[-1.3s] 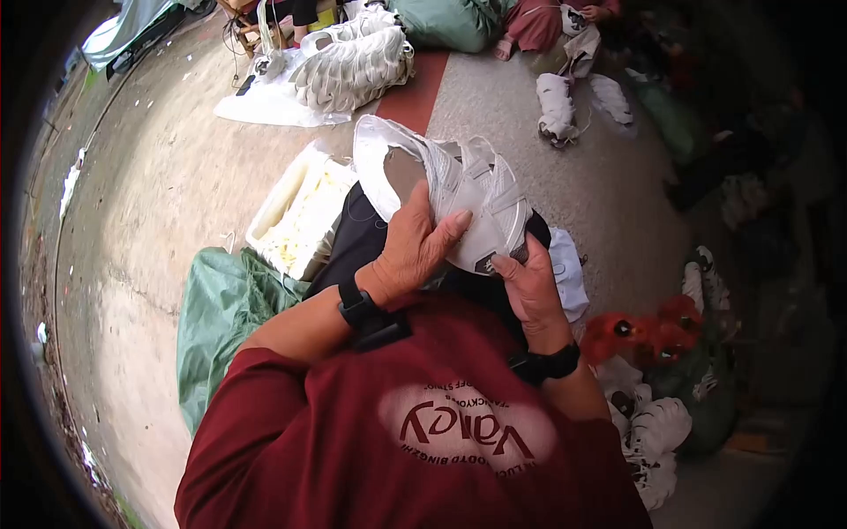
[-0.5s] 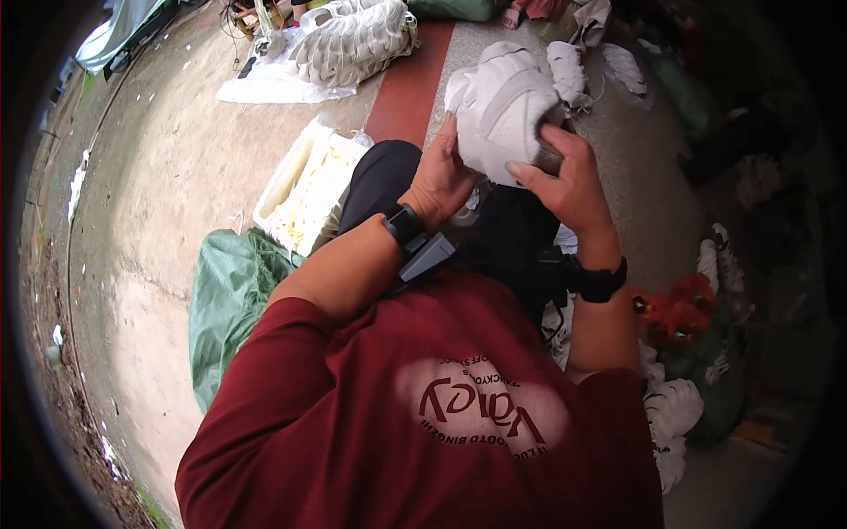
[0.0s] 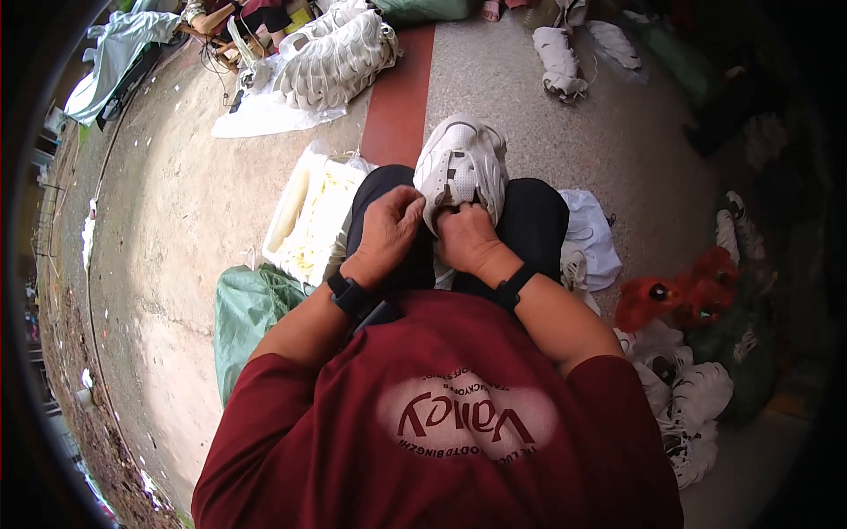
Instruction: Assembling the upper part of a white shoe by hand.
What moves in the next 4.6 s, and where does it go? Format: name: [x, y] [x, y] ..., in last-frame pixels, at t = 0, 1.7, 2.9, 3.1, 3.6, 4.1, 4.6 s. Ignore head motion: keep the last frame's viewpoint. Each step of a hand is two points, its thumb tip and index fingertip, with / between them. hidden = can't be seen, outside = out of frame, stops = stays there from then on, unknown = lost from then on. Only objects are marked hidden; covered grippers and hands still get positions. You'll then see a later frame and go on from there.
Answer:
white foam box of laces: [315, 216] [315, 216] [297, 216] [312, 214] [319, 221] [320, 229] [320, 229]
left hand: [420, 201]/[420, 203] [468, 221]/[479, 208] [343, 194]/[347, 193] [340, 236]/[336, 231] [341, 274]/[335, 274] [314, 219]/[306, 212] [321, 205]/[319, 207]
right hand: [444, 235]/[445, 225] [482, 195]/[494, 164] [537, 197]/[548, 180] [539, 203]/[548, 185] [537, 206]/[546, 186] [539, 208]/[548, 186] [534, 214]/[544, 190]

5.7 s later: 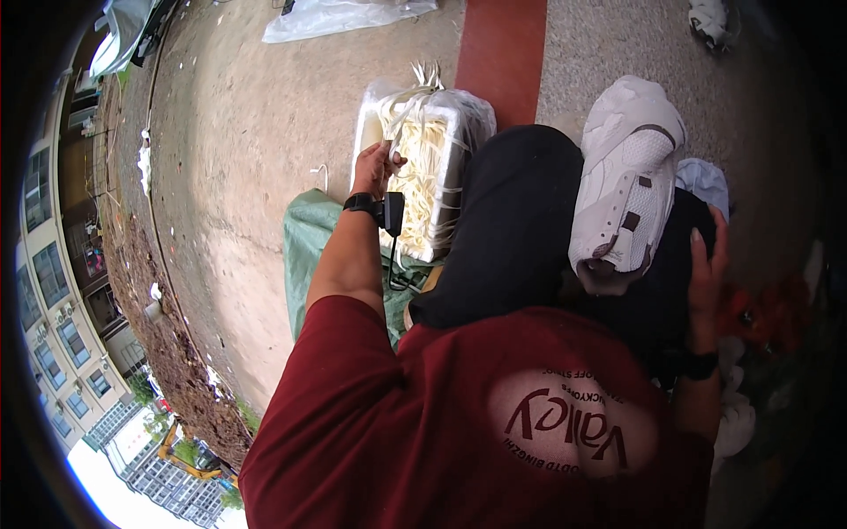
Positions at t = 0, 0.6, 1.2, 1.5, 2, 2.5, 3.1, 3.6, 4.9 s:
small bunch of white shoelaces: [394, 143] [381, 146] [660, 385] [637, 343] [564, 351] [566, 325] stops
flat white shoelace: hidden hidden hidden hidden [515, 266] [394, 287] [592, 270] [582, 253] [610, 153]
left hand: [387, 142]/[392, 145] [374, 155]/[380, 157] [629, 424]/[635, 404] [576, 342]/[576, 340] [402, 231]/[401, 238] [366, 212]/[369, 218] [443, 199]/[444, 198] [553, 208]/[540, 166] [599, 165]/[593, 154]
right hand: [699, 233]/[710, 207] [692, 219]/[708, 197] [689, 423]/[680, 421] [703, 364]/[700, 368] [722, 313]/[716, 316] [673, 341]/[678, 319] [679, 337]/[672, 342] [630, 278]/[628, 281] [622, 154]/[633, 151]

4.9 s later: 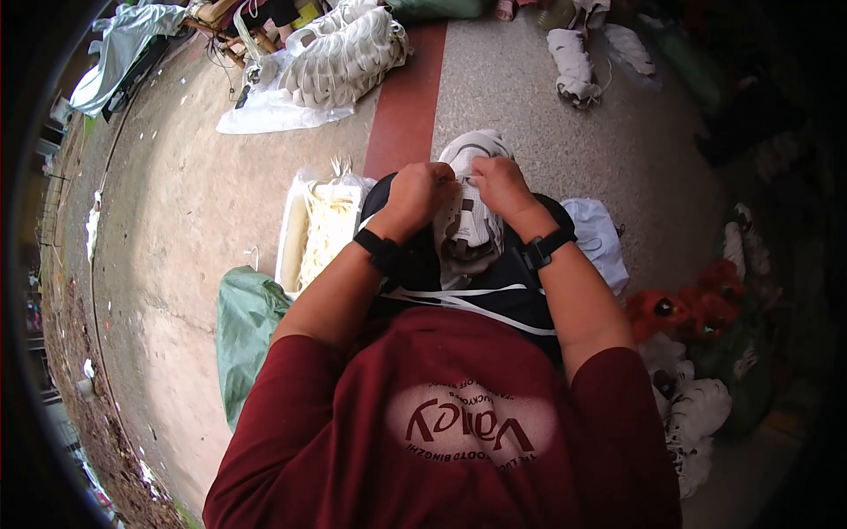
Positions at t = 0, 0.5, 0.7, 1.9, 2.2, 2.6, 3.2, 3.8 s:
flat white shoelace: [461, 180] [464, 178] [464, 176] [461, 176] [478, 179] [456, 178] [483, 184] [474, 186]
left hand: [451, 186]/[448, 181] [453, 176]/[451, 173] [449, 177]/[447, 174] [464, 177]/[455, 174] [471, 182]/[458, 178] [428, 177]/[424, 178] [266, 213]/[266, 216] [210, 270]/[212, 272]
right hand: [472, 180]/[480, 176] [472, 178]/[482, 176] [472, 177]/[482, 177] [472, 176]/[475, 175] [492, 179]/[497, 178] [484, 178]/[487, 178] [740, 345]/[740, 344] [736, 355]/[735, 360]

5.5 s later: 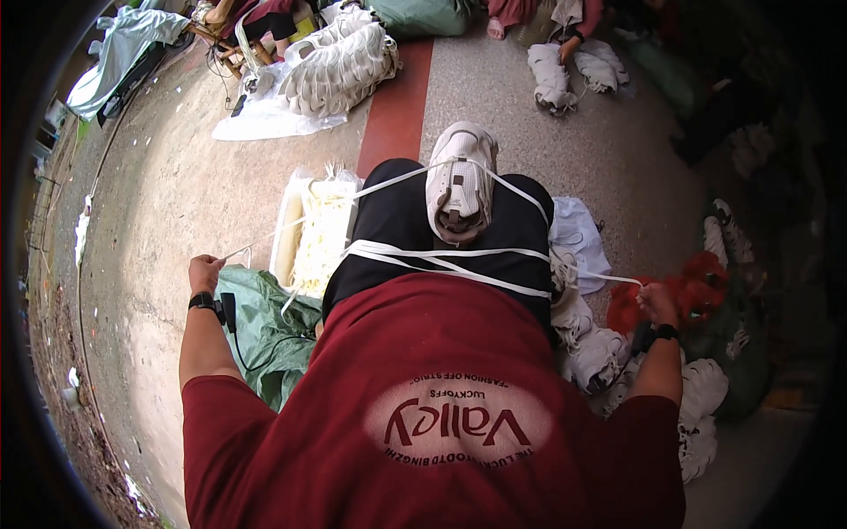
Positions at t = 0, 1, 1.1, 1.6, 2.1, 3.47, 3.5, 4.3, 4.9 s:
flat white shoelace: [461, 160] [468, 165] [468, 165] [465, 162] [461, 164] [473, 163] [473, 163] [445, 170] [457, 165]
left hand: [221, 258]/[218, 263] [415, 162]/[411, 159] [415, 177]/[411, 173] [390, 144]/[387, 150] [432, 164]/[433, 171] [474, 175]/[468, 178] [473, 176]/[467, 179] [437, 181]/[434, 187] [451, 159]/[450, 166]
right hand: [638, 286]/[637, 290] [502, 176]/[509, 180] [506, 175]/[512, 179] [502, 160]/[506, 165] [485, 161]/[488, 166] [479, 171]/[479, 172] [479, 171]/[478, 172] [460, 173]/[463, 175] [468, 177]/[465, 166]

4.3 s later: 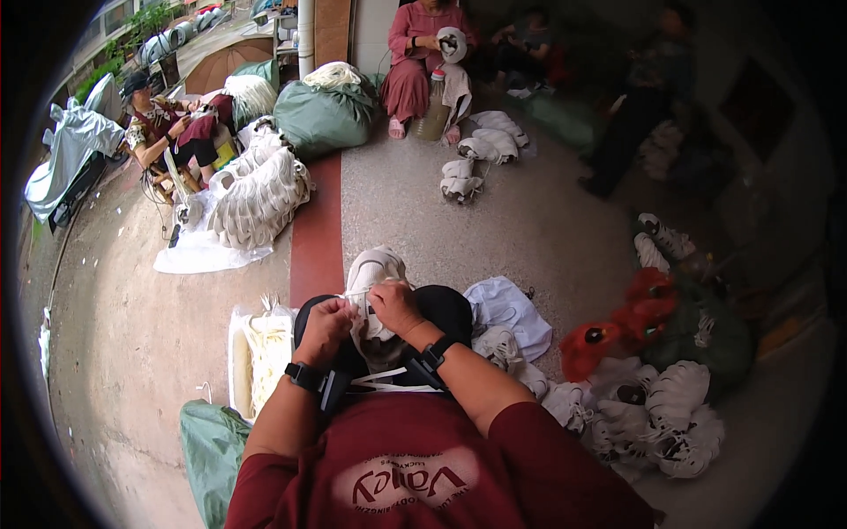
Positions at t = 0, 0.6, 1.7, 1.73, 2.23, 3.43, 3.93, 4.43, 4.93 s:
flat white shoelace: [360, 294] [370, 285] [369, 290] [369, 289] [365, 290] [399, 306] [379, 313] [381, 319] [360, 320]
left hand: [355, 306]/[353, 313] [363, 281]/[363, 287] [369, 294]/[362, 294] [371, 295]/[363, 294] [364, 296]/[362, 292] [389, 338]/[389, 335] [377, 315]/[378, 313] [380, 317]/[379, 317] [356, 316]/[357, 313]
right hand: [374, 292]/[377, 293] [382, 294]/[377, 285] [376, 290]/[371, 288] [376, 290]/[372, 287] [367, 296]/[369, 292] [460, 270]/[457, 264] [383, 305]/[378, 308] [380, 318]/[380, 325] [364, 319]/[366, 328]

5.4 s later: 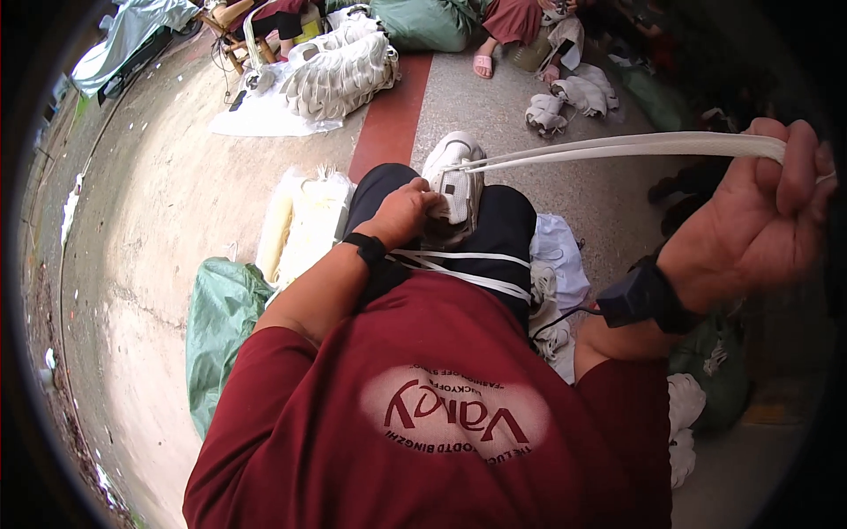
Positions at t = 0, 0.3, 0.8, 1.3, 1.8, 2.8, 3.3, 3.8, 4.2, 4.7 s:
flat white shoelace: [596, 148] [554, 161] [558, 173] [562, 188] [619, 168] [554, 162] [528, 116] [459, 223] stops
left hand: [426, 211]/[441, 198] [430, 179]/[434, 167] [433, 165]/[435, 162] [438, 157]/[437, 158] [423, 153]/[425, 160] [422, 157]/[426, 165] [465, 197]/[469, 179] [469, 216]/[451, 218] stops
right hand: [806, 155]/[793, 171] [734, 165]/[721, 141] [709, 146]/[701, 137] [694, 149]/[688, 141] [609, 131]/[613, 142] [721, 144]/[700, 117] [681, 90]/[645, 73] [475, 172]/[476, 166] [467, 168]/[467, 171] [465, 165]/[466, 169]

